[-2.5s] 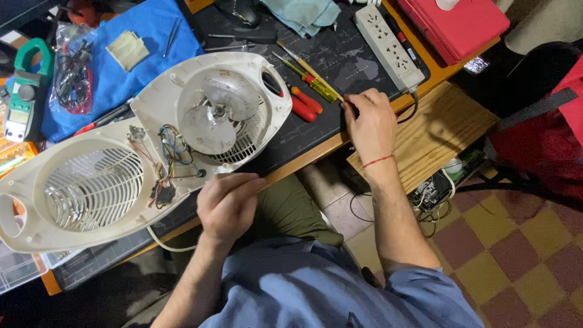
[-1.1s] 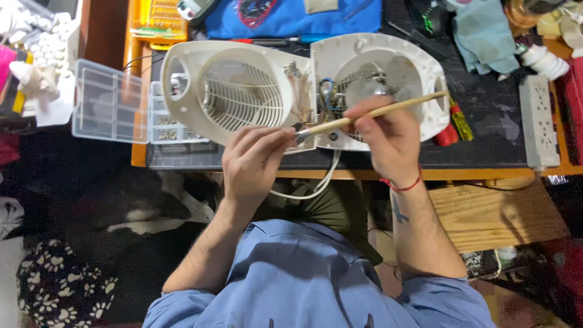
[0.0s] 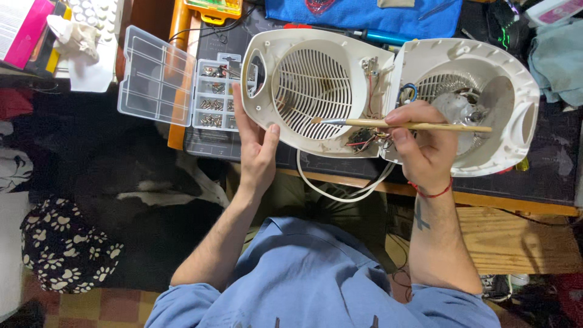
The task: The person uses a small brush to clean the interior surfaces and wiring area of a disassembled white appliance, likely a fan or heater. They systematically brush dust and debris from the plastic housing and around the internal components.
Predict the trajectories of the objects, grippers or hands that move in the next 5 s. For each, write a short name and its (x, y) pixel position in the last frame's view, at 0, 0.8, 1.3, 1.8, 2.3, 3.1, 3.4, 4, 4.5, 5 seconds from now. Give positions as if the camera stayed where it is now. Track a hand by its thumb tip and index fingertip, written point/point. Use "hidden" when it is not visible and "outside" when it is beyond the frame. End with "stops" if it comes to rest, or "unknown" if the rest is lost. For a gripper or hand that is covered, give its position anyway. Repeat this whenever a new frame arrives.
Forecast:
wooden-handled paintbrush: (401, 125) (352, 111) (321, 102) (301, 112) (296, 119) (326, 125) (326, 132) (347, 141) (334, 145) (346, 145)
opened white fan heater: (387, 100) (371, 90) (367, 99) (361, 100) (355, 95) (350, 99) (357, 96) (372, 90) (381, 96) (383, 98)
left hand: (275, 126)/(232, 86) (270, 130)/(226, 93) (267, 131)/(245, 95) (261, 134)/(246, 103) (253, 132)/(246, 103) (249, 132)/(246, 104) (249, 131)/(247, 103) (250, 132)/(248, 102) (250, 131)/(251, 102) (251, 132)/(253, 103)
right hand: (396, 128)/(391, 123) (343, 115)/(336, 110) (309, 106)/(303, 98) (288, 114)/(284, 108) (284, 121)/(282, 114) (316, 130)/(305, 130) (322, 132)/(312, 132) (336, 142)/(327, 144) (330, 147)/(319, 144) (333, 145)/(325, 145)

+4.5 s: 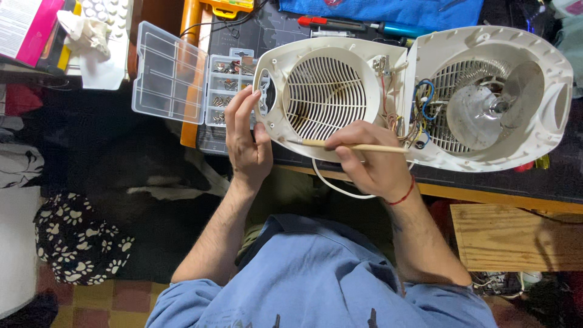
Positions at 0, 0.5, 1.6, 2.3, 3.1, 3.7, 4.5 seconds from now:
wooden-handled paintbrush: (348, 146) (361, 146) (352, 171) (365, 169) (368, 162) (368, 158) (358, 159)
left hand: (256, 124)/(257, 92) (257, 125)/(260, 94) (259, 123)/(265, 98) (259, 123)/(266, 99) (264, 125)/(266, 100) (265, 121)/(271, 98) (281, 134)/(302, 132)
right hand: (344, 148)/(331, 143) (347, 146)/(337, 144) (343, 173)/(334, 163) (358, 171)/(343, 165) (359, 164)/(346, 157) (362, 157)/(349, 155) (349, 161)/(342, 155)

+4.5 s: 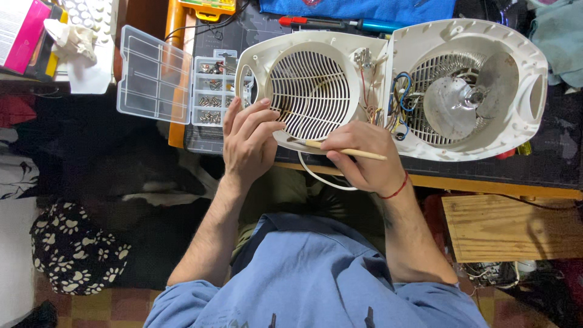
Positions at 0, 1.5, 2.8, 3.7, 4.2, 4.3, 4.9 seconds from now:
wooden-handled paintbrush: (337, 149) (349, 144) (349, 148) (347, 148) (356, 147) (359, 147) (367, 145)
right hand: (329, 151)/(322, 146) (336, 147)/(328, 141) (338, 150)/(328, 145) (336, 150)/(328, 147) (345, 151)/(337, 149) (348, 151)/(340, 149) (356, 149)/(351, 145)

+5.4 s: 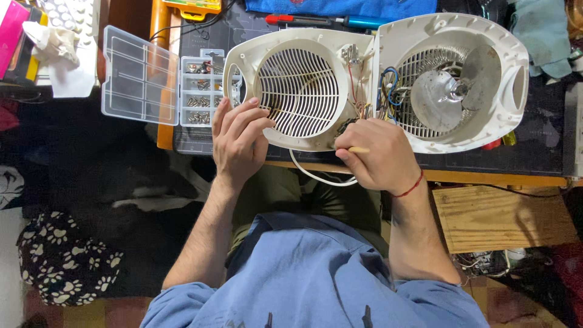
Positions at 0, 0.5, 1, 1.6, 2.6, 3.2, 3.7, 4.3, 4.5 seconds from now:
wooden-handled paintbrush: (350, 149) (353, 148) (346, 153) (342, 151) (362, 156) (377, 165) (360, 169) (351, 167) (348, 167)
right hand: (338, 153)/(338, 150) (340, 152)/(337, 150) (331, 152)/(330, 145) (329, 151)/(330, 147) (339, 159)/(337, 151) (350, 159)/(351, 154) (335, 161)/(338, 159) (348, 171)/(335, 163) (344, 169)/(332, 163)

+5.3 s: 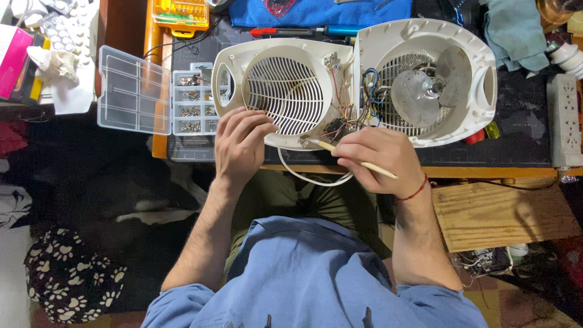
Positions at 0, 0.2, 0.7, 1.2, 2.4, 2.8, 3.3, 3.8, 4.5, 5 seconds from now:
wooden-handled paintbrush: (352, 159) (372, 157) (393, 156) (359, 152) (365, 153) (359, 158) (372, 155) (349, 151) (345, 150) (375, 140)
left hand: (262, 124)/(277, 127) (265, 120)/(277, 125) (270, 120)/(284, 126) (278, 129)/(296, 130) (273, 134)/(289, 130) stops
right hand: (343, 157)/(337, 155) (359, 160)/(349, 154) (372, 153)/(370, 147) (343, 147)/(345, 146) (344, 150)/(342, 144) (341, 154)/(341, 148) (351, 152)/(350, 146) (332, 147)/(329, 144) (329, 146)/(325, 142) (355, 135)/(353, 131)

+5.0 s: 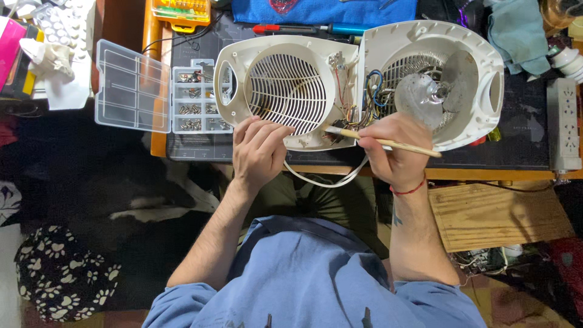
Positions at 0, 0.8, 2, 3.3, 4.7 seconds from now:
wooden-handled paintbrush: (383, 142) (375, 133) (397, 172) (400, 181) (428, 142)
right hand: (363, 137)/(360, 132) (358, 130)/(357, 126) (384, 168)/(382, 158) (384, 179)/(379, 164) (414, 144)/(398, 136)

